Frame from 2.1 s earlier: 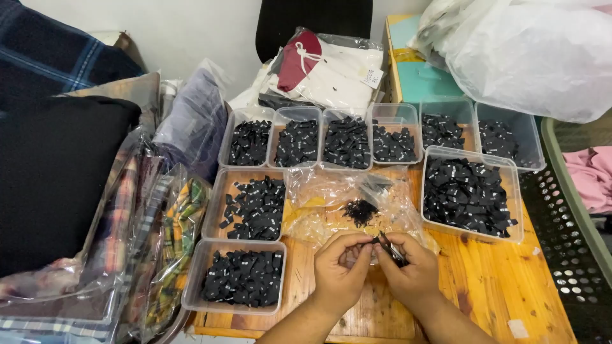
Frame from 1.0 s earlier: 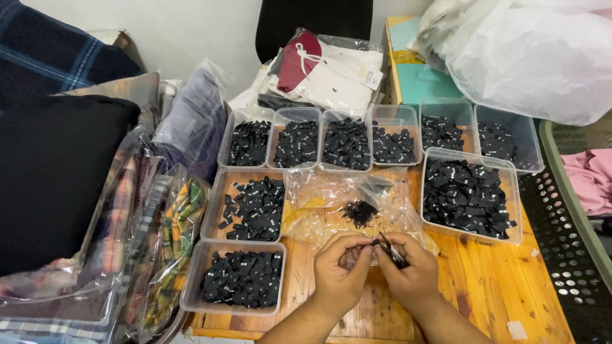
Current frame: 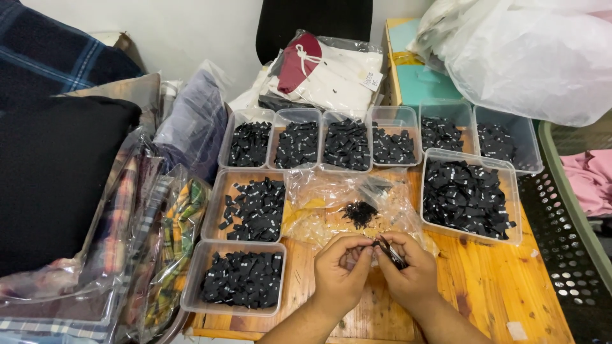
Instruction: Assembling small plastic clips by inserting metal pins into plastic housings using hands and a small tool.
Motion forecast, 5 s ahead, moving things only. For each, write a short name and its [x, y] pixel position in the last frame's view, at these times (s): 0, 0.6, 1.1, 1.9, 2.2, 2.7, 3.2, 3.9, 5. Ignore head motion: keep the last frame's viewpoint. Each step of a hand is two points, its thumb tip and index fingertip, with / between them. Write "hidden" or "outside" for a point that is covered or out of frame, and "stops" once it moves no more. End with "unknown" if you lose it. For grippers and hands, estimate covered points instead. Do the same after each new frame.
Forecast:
small black tag: [375, 243] [374, 243] [374, 243] [375, 242] [375, 241] [376, 241] [376, 242] [376, 242] [358, 233]
left hand: [369, 250]/[372, 241] [368, 249]/[371, 242] [368, 248]/[371, 243] [372, 247]/[373, 234] [372, 246]/[375, 236] [373, 247]/[376, 238] [373, 247]/[376, 238] [374, 248]/[375, 241] [358, 238]/[359, 238]

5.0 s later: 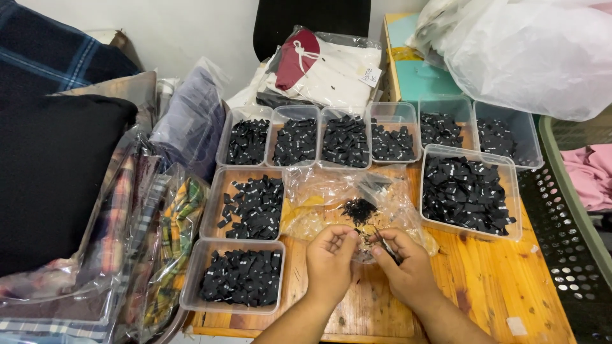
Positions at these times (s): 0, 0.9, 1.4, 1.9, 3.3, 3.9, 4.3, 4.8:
black thread snips: [387, 247] [374, 245] [375, 246] [376, 246] [376, 246] [377, 247] [377, 245] [374, 239]
right hand: [375, 248]/[371, 239] [371, 249]/[362, 245] [372, 249]/[365, 246] [373, 249]/[365, 247] [371, 249]/[365, 251] [373, 250]/[368, 251] [373, 246]/[368, 251] [377, 243]/[371, 245]

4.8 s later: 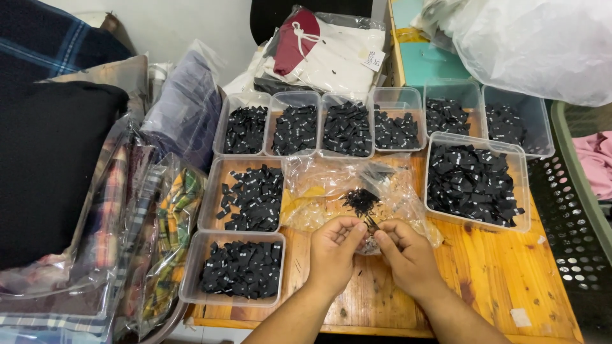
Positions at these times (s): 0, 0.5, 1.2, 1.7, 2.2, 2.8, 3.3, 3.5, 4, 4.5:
black thread snips: [377, 230] [394, 232] [392, 239] [392, 232] [395, 225] [395, 225] [398, 227] [388, 231] [379, 238] [377, 239]
small black tag: [366, 222] [368, 223] [368, 227] [373, 232] [376, 230] [373, 230] [374, 230] [368, 226] stops
left hand: [363, 226]/[367, 226] [370, 234]/[371, 218] [367, 232]/[363, 215] [375, 241]/[367, 226] [374, 237]/[375, 227] [370, 236]/[370, 222] [373, 236]/[374, 229] [366, 230]/[371, 226] stops
right hand: [379, 235]/[374, 236] [382, 234]/[381, 220] [377, 237]/[377, 241] [380, 236]/[378, 234] [383, 230]/[379, 236] [382, 234]/[379, 236] [383, 231]/[379, 237] [394, 236]/[377, 240] [382, 248]/[371, 240] [381, 249]/[381, 261]

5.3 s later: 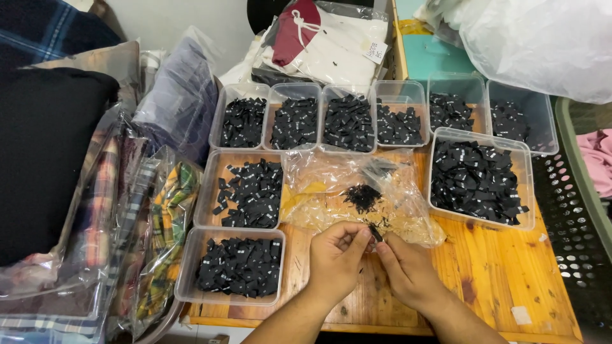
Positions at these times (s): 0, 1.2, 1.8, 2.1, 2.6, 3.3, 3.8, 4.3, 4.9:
right hand: [381, 245]/[386, 262] [390, 236]/[391, 259] [385, 241]/[388, 262] stops

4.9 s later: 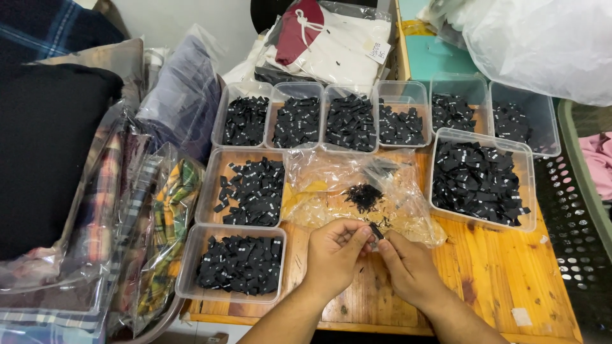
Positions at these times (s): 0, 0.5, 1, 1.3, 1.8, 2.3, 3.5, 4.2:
black thread snips: [378, 233] [378, 234] [378, 232] [377, 233] [378, 232] [378, 234] [403, 240] [404, 231]
left hand: [368, 229]/[372, 232] [366, 229]/[370, 231] [367, 228]/[370, 229] [366, 228]/[370, 229] [367, 229]/[371, 230] [368, 231]/[372, 233] [351, 218]/[364, 221] [376, 234]/[378, 216]
right hand: [383, 243]/[387, 261] [383, 244]/[382, 258] [384, 243]/[386, 259] [382, 243]/[384, 259] [384, 243]/[386, 259] [384, 243]/[385, 258] [387, 242]/[386, 240] [383, 237]/[383, 227]

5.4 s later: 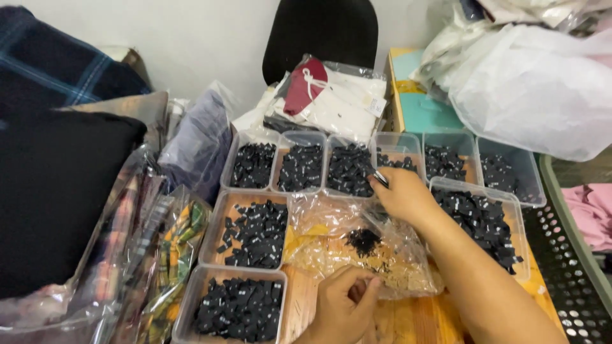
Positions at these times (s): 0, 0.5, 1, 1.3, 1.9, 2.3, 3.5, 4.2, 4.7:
black thread snips: [381, 179] [473, 208] [497, 230] [492, 230] [491, 233] [430, 256] [420, 271] [403, 274] [395, 271]
left hand: [378, 279]/[380, 283] [379, 280]/[383, 274] [374, 281]/[379, 273] [377, 282]/[380, 275] [392, 277]/[394, 261] [390, 265]/[387, 251] [382, 261]/[383, 255] [382, 260]/[381, 250] [380, 258]/[383, 258]
right hand: [370, 178]/[369, 180] [467, 212]/[465, 219] [490, 241]/[489, 223] [475, 239]/[482, 236] [459, 235]/[455, 239] [400, 256]/[401, 260] [393, 269]/[392, 268] [406, 271]/[385, 272] [401, 274]/[383, 277]

